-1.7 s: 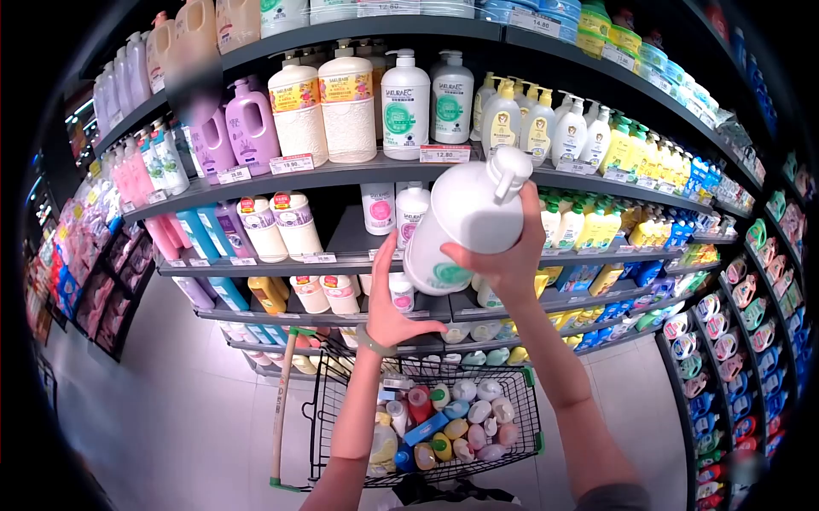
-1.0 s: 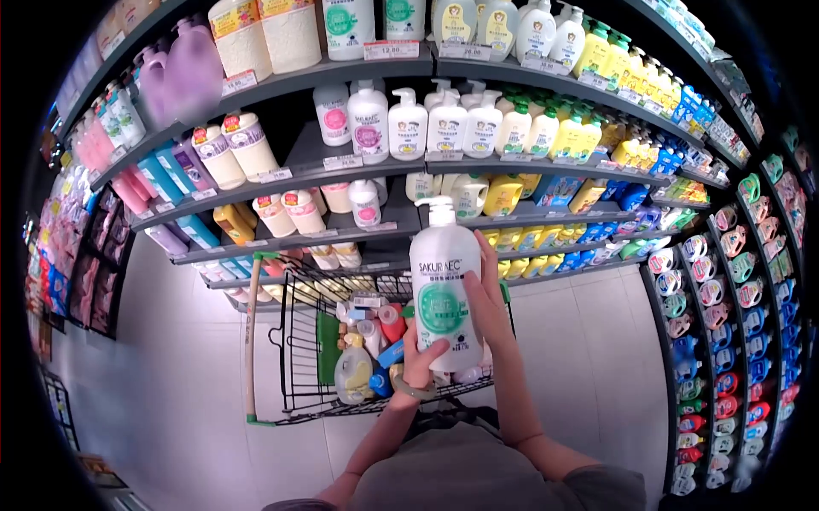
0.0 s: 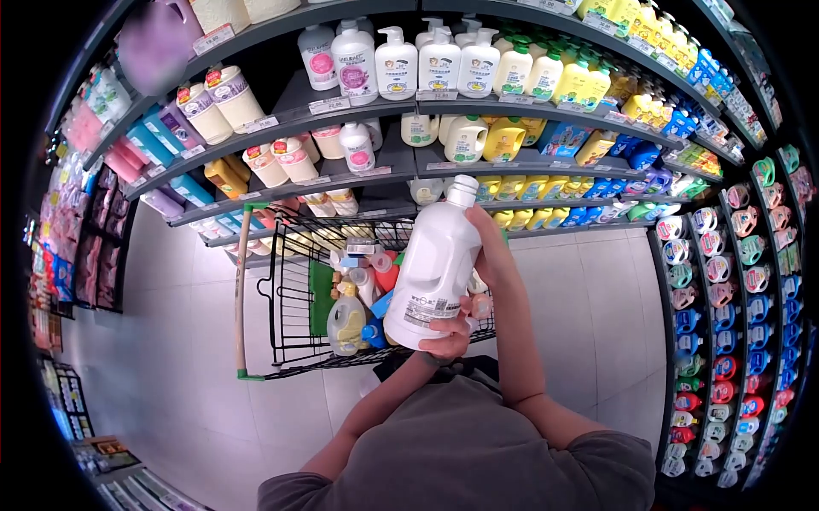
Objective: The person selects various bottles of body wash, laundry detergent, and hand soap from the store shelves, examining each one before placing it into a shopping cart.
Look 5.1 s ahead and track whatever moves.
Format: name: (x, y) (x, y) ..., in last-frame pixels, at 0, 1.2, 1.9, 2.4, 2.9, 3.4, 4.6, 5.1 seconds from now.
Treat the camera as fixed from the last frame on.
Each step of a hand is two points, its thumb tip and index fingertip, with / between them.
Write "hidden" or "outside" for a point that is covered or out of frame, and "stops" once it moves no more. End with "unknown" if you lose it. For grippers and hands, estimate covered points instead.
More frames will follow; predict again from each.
large white pump bottle with green round label: (435, 271) (450, 262) (403, 279) (388, 319) (393, 351) (392, 347) (465, 342) (465, 342)
wire shopping cart with green corners: (365, 291) (365, 291) (365, 291) (365, 291) (365, 291) (365, 291) (404, 288) (409, 289)
left hand: (437, 295)/(465, 296) (443, 308)/(419, 257) (406, 292)/(396, 256) (386, 301)/(385, 289) (394, 333)/(402, 322) (390, 341)/(392, 317) (394, 359)/(389, 355) (409, 355)/(401, 361)
right hand: (466, 211)/(451, 201) (450, 225)/(451, 206) (385, 267)/(387, 246) (402, 275)/(403, 281) (422, 325)/(416, 328) (421, 331)/(417, 334) (462, 342)/(455, 338) (474, 345)/(468, 341)

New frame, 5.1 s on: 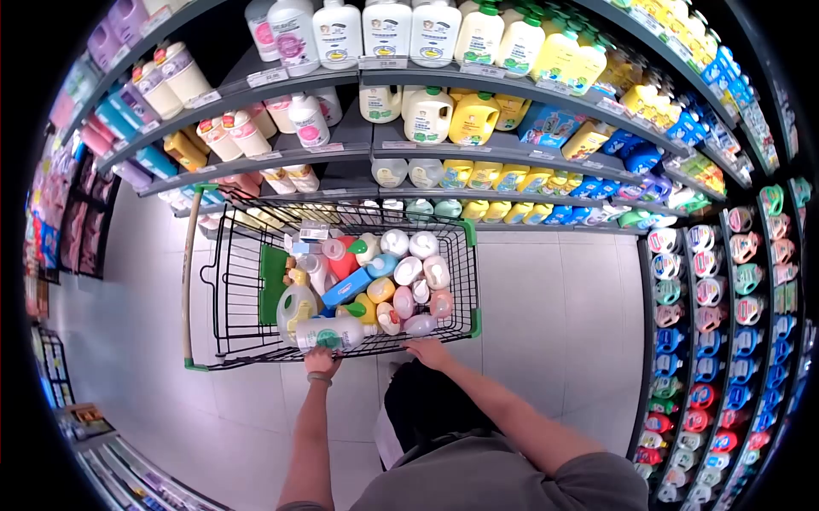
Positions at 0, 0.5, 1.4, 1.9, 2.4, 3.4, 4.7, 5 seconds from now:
wire shopping cart with green corners: (343, 281) (360, 291) (404, 303) (428, 294) (448, 289) (457, 273) (450, 261) (445, 258)
left hand: (339, 352)/(331, 357) (359, 367)/(351, 371) (402, 369)/(391, 374) (422, 368)/(417, 370) (438, 364)/(432, 365) (457, 352)/(452, 353) (466, 341)/(459, 343) (467, 340)/(461, 342)
right hand: (409, 351)/(404, 345) (430, 367)/(424, 360) (471, 371)/(466, 364) (489, 367)/(484, 356) (510, 358)/(504, 348) (527, 342)/(522, 336) (437, 20)/outside (430, 34)/(452, 6)

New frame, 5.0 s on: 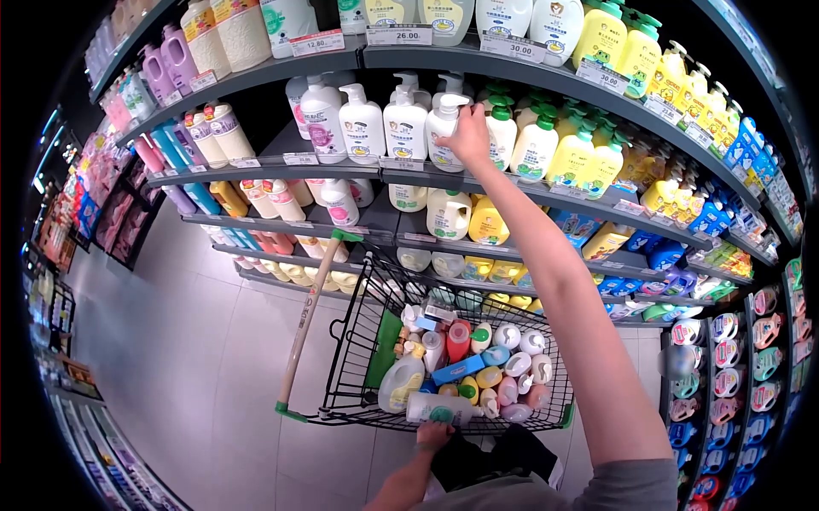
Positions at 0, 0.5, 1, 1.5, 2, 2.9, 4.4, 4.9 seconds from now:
white baby wash bottle with white pump: (447, 134) (474, 154) (548, 321) (583, 339) (605, 360) (600, 365) (606, 362) (599, 347)
left hand: (452, 429)/(446, 430) (453, 433)/(445, 411) (528, 345)/(531, 319) (555, 347)/(581, 340) (582, 368)/(602, 355) (574, 374)/(597, 365) (597, 385)/(582, 357) (508, 410)/(506, 396)
right hand: (440, 142)/(463, 111) (477, 168)/(499, 136) (585, 292)/(574, 272) (648, 321)/(614, 290) (628, 347)/(630, 319) (644, 331)/(617, 327) (596, 365)/(604, 341) (609, 335)/(602, 329)

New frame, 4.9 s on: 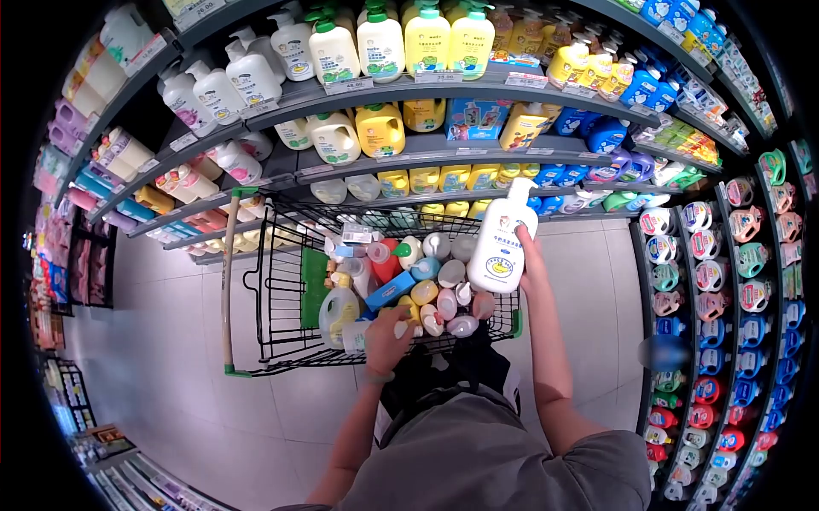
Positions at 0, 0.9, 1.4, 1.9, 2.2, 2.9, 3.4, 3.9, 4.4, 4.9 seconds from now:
cream bottle with green pump: (334, 54) (334, 54) (334, 54) (334, 54) (334, 54) (328, 54) (352, 59) (411, 197) (426, 215) (462, 235)
left hand: (413, 330)/(407, 313) (370, 365)/(360, 359) (368, 362)/(359, 358) (369, 363)/(360, 362) (370, 367)/(358, 365) (370, 366)/(357, 364) (353, 352)/(337, 342) (365, 191)/(387, 179) (393, 224)/(413, 218) (394, 241)/(389, 209)
right hand: (515, 227)/(511, 221) (491, 251)/(508, 236) (487, 253)/(496, 264) (496, 246)/(503, 257) (485, 218)/(491, 228) (309, 59)/(341, 24) (338, 73)/(365, 40) (436, 158)/(428, 151) (425, 206)/(473, 162) (511, 227)/(425, 186)

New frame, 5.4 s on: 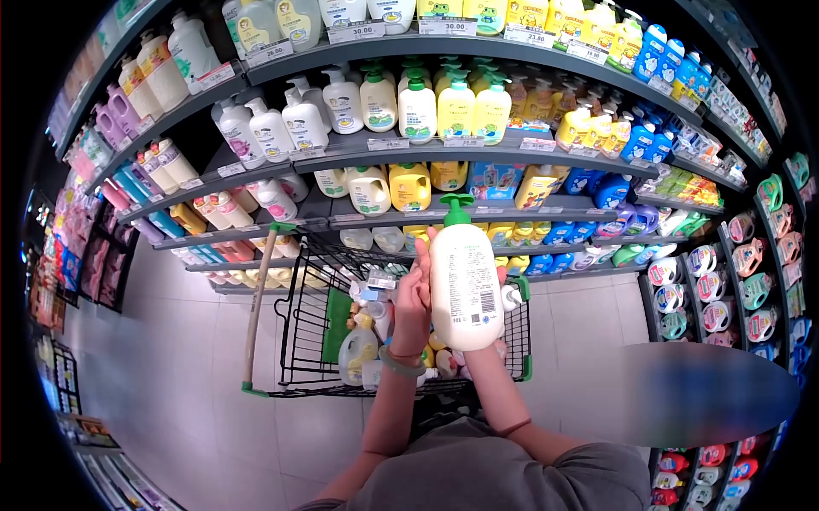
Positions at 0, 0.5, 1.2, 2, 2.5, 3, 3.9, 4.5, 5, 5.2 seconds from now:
wire shopping cart with green corners: (397, 319) (397, 319) (397, 319) (397, 319) (397, 319) (397, 319) (408, 327) (413, 326) (426, 321) (427, 321)
cream bottle with green pump: (465, 281) (453, 278) (440, 285) (440, 283) (436, 340) (399, 343) (399, 334) stops
left hand: (415, 270)/(434, 258) (419, 272)/(431, 253) (407, 277)/(432, 274) (400, 274)/(425, 268) (427, 336)/(429, 332) (363, 356)/(363, 350) (378, 397)/(378, 391) (387, 396)/(385, 392) (410, 392)/(408, 387) (415, 390)/(414, 385)
right hand: (513, 266)/(435, 235) (492, 265)/(445, 234) (460, 249)/(446, 239) (452, 252)/(450, 225) (433, 318)/(438, 322) (403, 327)/(408, 331) (483, 377)/(477, 365) (500, 364)/(501, 358) (589, 122)/(592, 110) (582, 113)/(584, 106)

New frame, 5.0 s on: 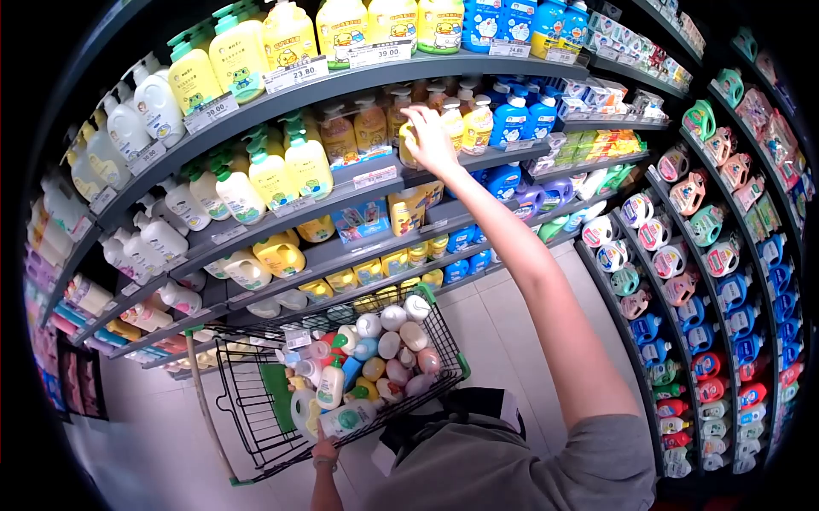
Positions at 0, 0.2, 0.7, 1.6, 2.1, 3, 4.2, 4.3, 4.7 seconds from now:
yellow pump bottle with cartoon duck: (413, 143) (415, 140) (407, 141) (429, 201) (427, 304) (376, 365) (384, 298) (387, 302) (409, 353)
left hand: (341, 447)/(338, 443) (345, 445)/(342, 440) (352, 442)/(347, 437) (425, 210)/(413, 191) (398, 315)/(421, 294) (384, 365)/(399, 379) (360, 310)/(380, 300) (354, 317)/(378, 304) (394, 350)/(394, 343)
right hand: (412, 137)/(412, 120) (415, 121)/(417, 111) (399, 132)/(398, 113) (419, 141)/(426, 133) (436, 261)/(417, 242) (366, 325)/(345, 329) (405, 290)/(388, 287) (413, 289)/(392, 287) (422, 329)/(404, 336)

